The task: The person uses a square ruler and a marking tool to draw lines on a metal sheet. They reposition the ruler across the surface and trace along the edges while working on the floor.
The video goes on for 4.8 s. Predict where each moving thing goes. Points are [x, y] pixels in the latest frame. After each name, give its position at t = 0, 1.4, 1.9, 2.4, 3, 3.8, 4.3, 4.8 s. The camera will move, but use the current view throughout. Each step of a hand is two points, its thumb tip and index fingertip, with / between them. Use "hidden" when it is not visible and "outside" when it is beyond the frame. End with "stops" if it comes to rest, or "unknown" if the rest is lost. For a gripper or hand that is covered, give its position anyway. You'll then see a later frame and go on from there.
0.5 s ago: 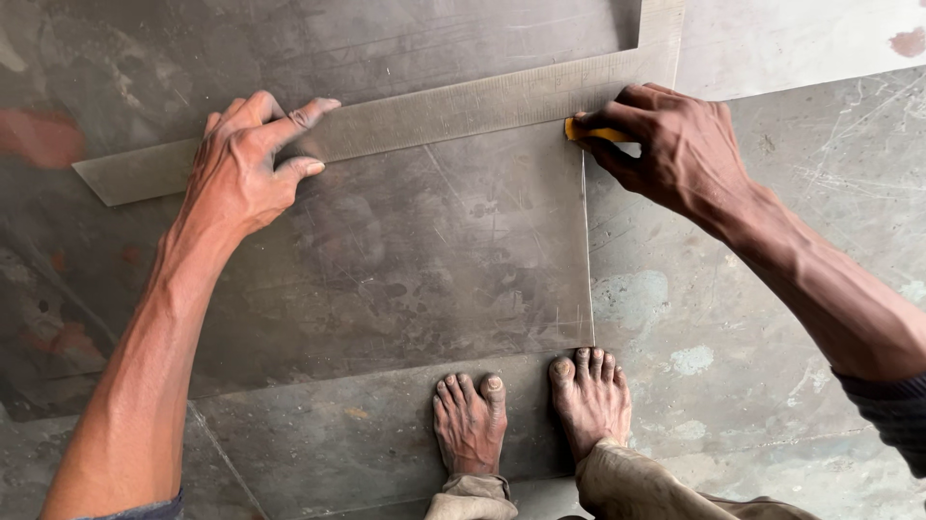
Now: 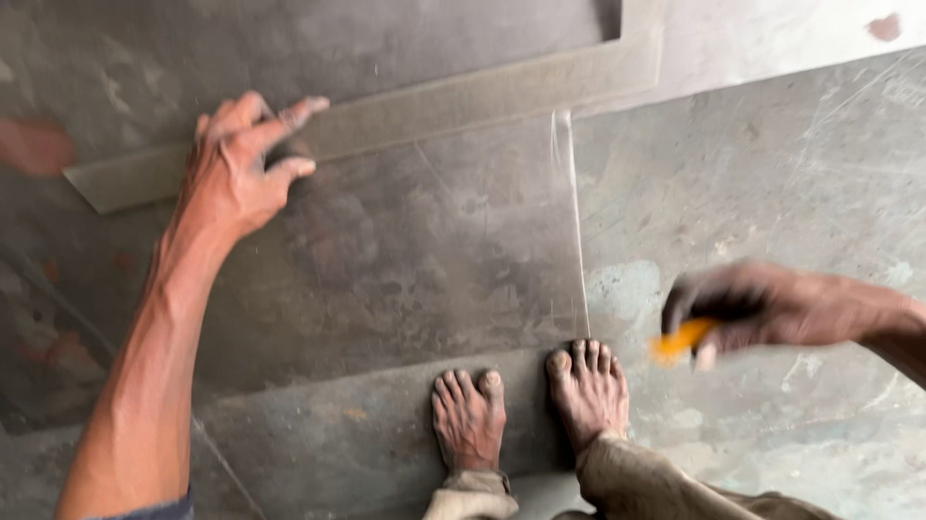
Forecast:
steel L-shaped square ruler: [407, 114] [409, 112] [410, 112] [417, 124] [406, 93] [287, 137] [289, 140] [271, 147]
yellow marking tool: [683, 339] [560, 134] [557, 129] [554, 145] [691, 27] [558, 80] [469, 115] [407, 165]
left hand: [313, 167]/[323, 105] [310, 166]/[319, 108] [313, 167]/[322, 111] [310, 174]/[318, 114] [300, 148]/[308, 88] [188, 189]/[188, 137] stops
right hand: [693, 359]/[669, 363] [557, 150]/[555, 117] [554, 141]/[558, 123] [561, 152]/[559, 128] [614, 144]/[638, 143] unknown

